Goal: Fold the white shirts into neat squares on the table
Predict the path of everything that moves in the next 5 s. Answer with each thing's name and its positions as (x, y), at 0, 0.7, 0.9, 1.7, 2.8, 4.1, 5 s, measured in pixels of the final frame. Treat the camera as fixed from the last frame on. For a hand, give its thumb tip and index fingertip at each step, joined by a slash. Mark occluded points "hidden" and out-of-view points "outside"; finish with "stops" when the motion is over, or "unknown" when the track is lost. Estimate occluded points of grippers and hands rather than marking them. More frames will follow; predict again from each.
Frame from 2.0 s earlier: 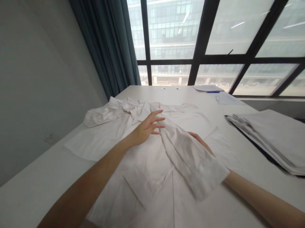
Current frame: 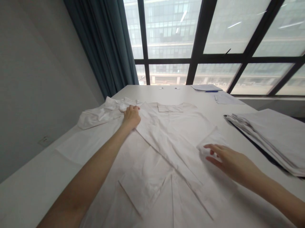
left hand: (137, 115)/(139, 110) (148, 115)/(144, 110) (147, 113)/(144, 108) (143, 105)/(144, 101) (153, 116)/(149, 111) (173, 155)/(176, 142) (170, 154)/(176, 156)
right hand: (206, 158)/(202, 151) (185, 164)/(176, 152) stops

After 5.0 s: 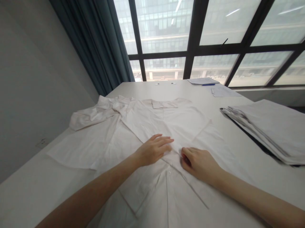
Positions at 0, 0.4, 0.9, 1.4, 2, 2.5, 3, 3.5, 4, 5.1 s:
left hand: (164, 151)/(171, 152) (161, 141)/(167, 136) (172, 145)/(175, 147) (159, 135)/(163, 140) (157, 130)/(162, 124) (171, 143)/(173, 132) (158, 130)/(157, 122) (148, 118)/(146, 113) (157, 125)/(156, 117) (144, 108)/(139, 104)
right hand: (183, 158)/(185, 161) (183, 157)/(185, 161) (184, 157)/(186, 160) (181, 159)/(185, 165) (180, 165)/(168, 155) (181, 155)/(173, 147) (179, 160)/(170, 149) stops

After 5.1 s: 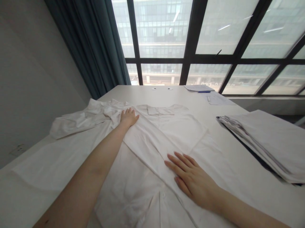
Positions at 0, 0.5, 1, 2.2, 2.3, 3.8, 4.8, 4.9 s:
white button-up shirt: (156, 168) (156, 173) (156, 170) (155, 170) (155, 169) (155, 164) (155, 180) (155, 180)
left hand: (138, 115)/(134, 110) (167, 150)/(167, 136) (138, 130)/(138, 122) (146, 123)/(143, 116) (146, 122)/(142, 115) (145, 113)/(144, 108) (144, 136)/(143, 128) (140, 140)/(140, 131)

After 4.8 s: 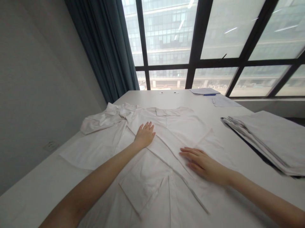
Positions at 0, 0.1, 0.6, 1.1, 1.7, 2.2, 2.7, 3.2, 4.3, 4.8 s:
white button-up shirt: (164, 163) (164, 163) (164, 163) (164, 163) (164, 163) (164, 163) (164, 163) (166, 159) (171, 153) (172, 173)
left hand: (155, 133)/(154, 126) (151, 136)/(151, 129) (133, 133)/(134, 128) (153, 147)/(155, 140) (147, 164)/(155, 153) (148, 167)/(155, 155) (146, 163)/(153, 152) (142, 121)/(141, 116) (115, 147)/(120, 145) (114, 141)/(121, 135)
right hand: (188, 164)/(179, 155) (195, 160)/(188, 152) (203, 158)/(198, 152) (203, 163)/(210, 168) (204, 159)/(203, 158) (207, 158)/(201, 147) (211, 156)/(204, 149) (202, 123)/(202, 116) (239, 140)/(236, 141) (231, 148)/(225, 144)

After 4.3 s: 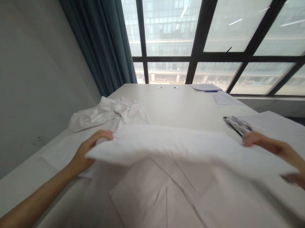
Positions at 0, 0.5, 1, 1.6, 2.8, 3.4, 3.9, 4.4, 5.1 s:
white button-up shirt: (172, 161) (171, 182) (170, 179) (168, 150) (167, 156) stops
left hand: (105, 152)/(111, 149) (105, 143)/(114, 136) (116, 131)/(118, 130) (122, 121)/(124, 114) (140, 182)/(152, 169) (138, 177)/(153, 170) (139, 177)/(153, 172) (120, 151)/(119, 155) (117, 151)/(112, 147)
right hand: (251, 148)/(246, 148) (237, 154)/(230, 148) (219, 137)/(216, 137) (209, 134)/(205, 126) (210, 186)/(197, 177) (206, 188)/(191, 178) (204, 187)/(193, 181) (219, 157)/(214, 163) (219, 159)/(218, 149)

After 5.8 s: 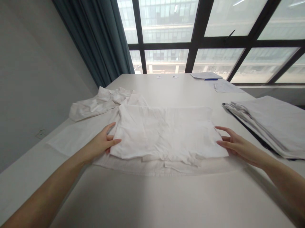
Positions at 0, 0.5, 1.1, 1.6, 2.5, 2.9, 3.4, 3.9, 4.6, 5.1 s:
left hand: (123, 139)/(116, 124) (120, 143)/(120, 128) (131, 164)/(151, 156) (143, 157)/(154, 154) (137, 160)/(152, 156) (146, 162)/(155, 155) (147, 161)/(157, 154) (142, 160)/(155, 154) (142, 169)/(147, 142) (123, 135)/(127, 128)
right hand: (216, 140)/(214, 129) (218, 144)/(214, 140) (211, 167)/(192, 158) (202, 161)/(187, 157) (202, 167)/(188, 160) (204, 164)/(190, 158) (201, 163)/(188, 156) (200, 165)/(187, 151) (205, 149)/(198, 137) (217, 137)/(213, 128)

